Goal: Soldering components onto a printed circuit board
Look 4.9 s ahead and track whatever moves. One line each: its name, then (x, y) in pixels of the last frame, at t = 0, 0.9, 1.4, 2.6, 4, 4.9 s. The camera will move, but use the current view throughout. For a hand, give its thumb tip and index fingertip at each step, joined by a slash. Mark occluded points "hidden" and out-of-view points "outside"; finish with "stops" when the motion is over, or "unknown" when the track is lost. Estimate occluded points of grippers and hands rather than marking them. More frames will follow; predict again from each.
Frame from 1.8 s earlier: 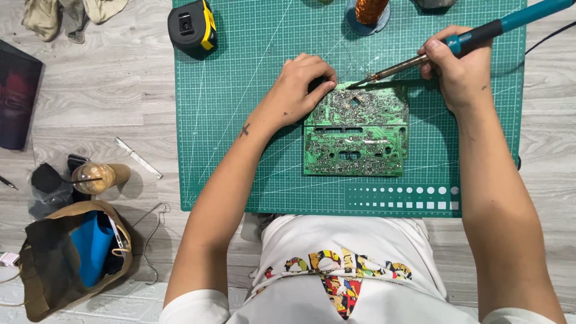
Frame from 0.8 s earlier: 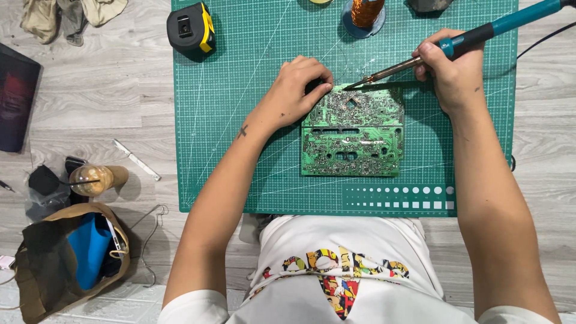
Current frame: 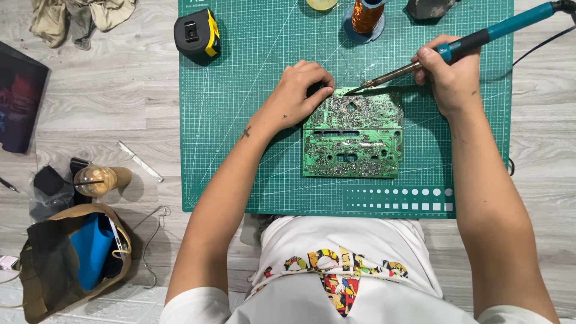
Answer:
teal and black soldering iron: (452, 50) (452, 51) (452, 51) (459, 48) (450, 38) (453, 48)
left hand: (331, 90)/(329, 90) (330, 91)/(329, 90) (330, 91)/(329, 90) (329, 91)/(328, 89) (326, 73)/(327, 71) (328, 65)/(326, 67)
right hand: (422, 52)/(423, 52) (422, 52)/(423, 53) (421, 52)/(422, 52) (434, 46)/(434, 48) (424, 40)/(423, 33) (414, 49)/(427, 42)

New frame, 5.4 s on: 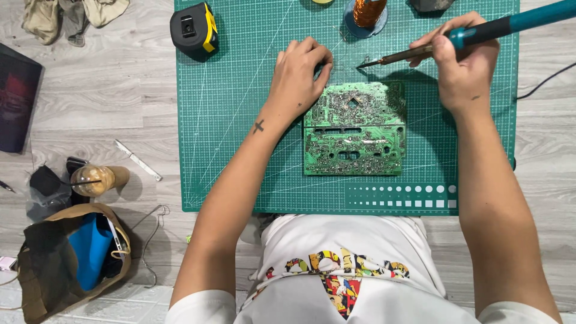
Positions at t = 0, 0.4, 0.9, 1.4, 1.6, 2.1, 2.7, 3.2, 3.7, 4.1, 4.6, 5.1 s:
teal and black soldering iron: (466, 37) (491, 30) (481, 42) (471, 45) (472, 45) (470, 46) (467, 47) (468, 48) (464, 51) (460, 53) stops
left hand: (327, 64)/(325, 65) (339, 71)/(337, 73) (352, 81)/(349, 79) (351, 80)/(350, 78) (351, 81)/(349, 79) (351, 82)/(350, 79) (350, 82)/(348, 81) (349, 82)/(348, 81) (348, 85)/(348, 83) (351, 86)/(350, 85) (345, 82)/(345, 78) (342, 85)/(341, 84)
right hand: (433, 37)/(442, 32) (478, 23)/(484, 19) (462, 36)/(462, 36) (444, 43)/(450, 41) (447, 41)/(452, 39) (438, 40)/(446, 41) (433, 44)/(440, 43) (437, 46)/(444, 44) (435, 48)/(442, 47) (430, 51)/(439, 47) (435, 48)/(442, 47) (431, 50)/(440, 47)

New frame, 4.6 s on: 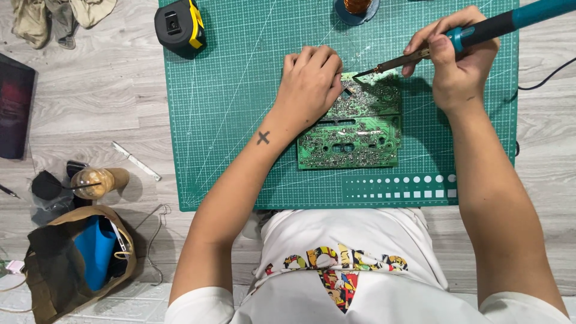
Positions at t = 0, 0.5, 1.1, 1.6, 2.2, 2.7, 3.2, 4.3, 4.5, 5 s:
teal and black soldering iron: (461, 38) (458, 40) (453, 44) (450, 46) (448, 44) (467, 32) (465, 28) (479, 21) (481, 20) (470, 28)
green printed circuit board: (349, 120) (349, 120) (349, 120) (349, 120) (349, 120) (349, 120) (349, 118) (335, 106) stops
left hand: (337, 72)/(337, 68) (334, 76)/(333, 74) (330, 75)/(329, 74) (326, 74)/(324, 73) (327, 74)/(325, 71) (325, 84)/(323, 82) (322, 96)/(320, 91) (310, 119)/(309, 113) (322, 114)/(324, 109) (328, 102)/(327, 100)
right hand: (431, 33)/(440, 31) (427, 36)/(436, 32) (423, 44)/(431, 37) (419, 46)/(428, 40) (418, 46)/(427, 38) (463, 23)/(450, 23) (467, 20)/(460, 18) (495, 8)/(486, 5) (496, 5)/(495, 8) (479, 11)/(476, 11)

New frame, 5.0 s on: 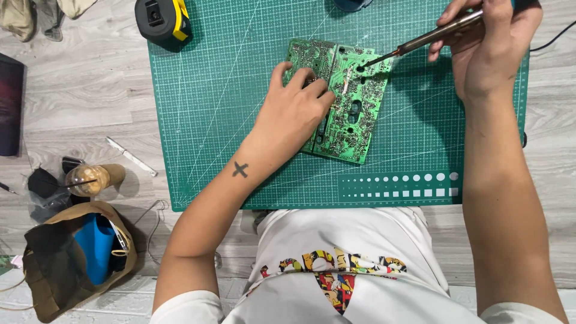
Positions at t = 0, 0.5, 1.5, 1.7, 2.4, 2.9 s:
teal and black soldering iron: (486, 14) (480, 20) (486, 26) (478, 36) (446, 45) (444, 44)
right hand: outside (491, 0)/(477, 5) (508, 8)/(477, 15) (509, 16)/(478, 21) (451, 32)/(431, 39) (449, 33)/(428, 39)

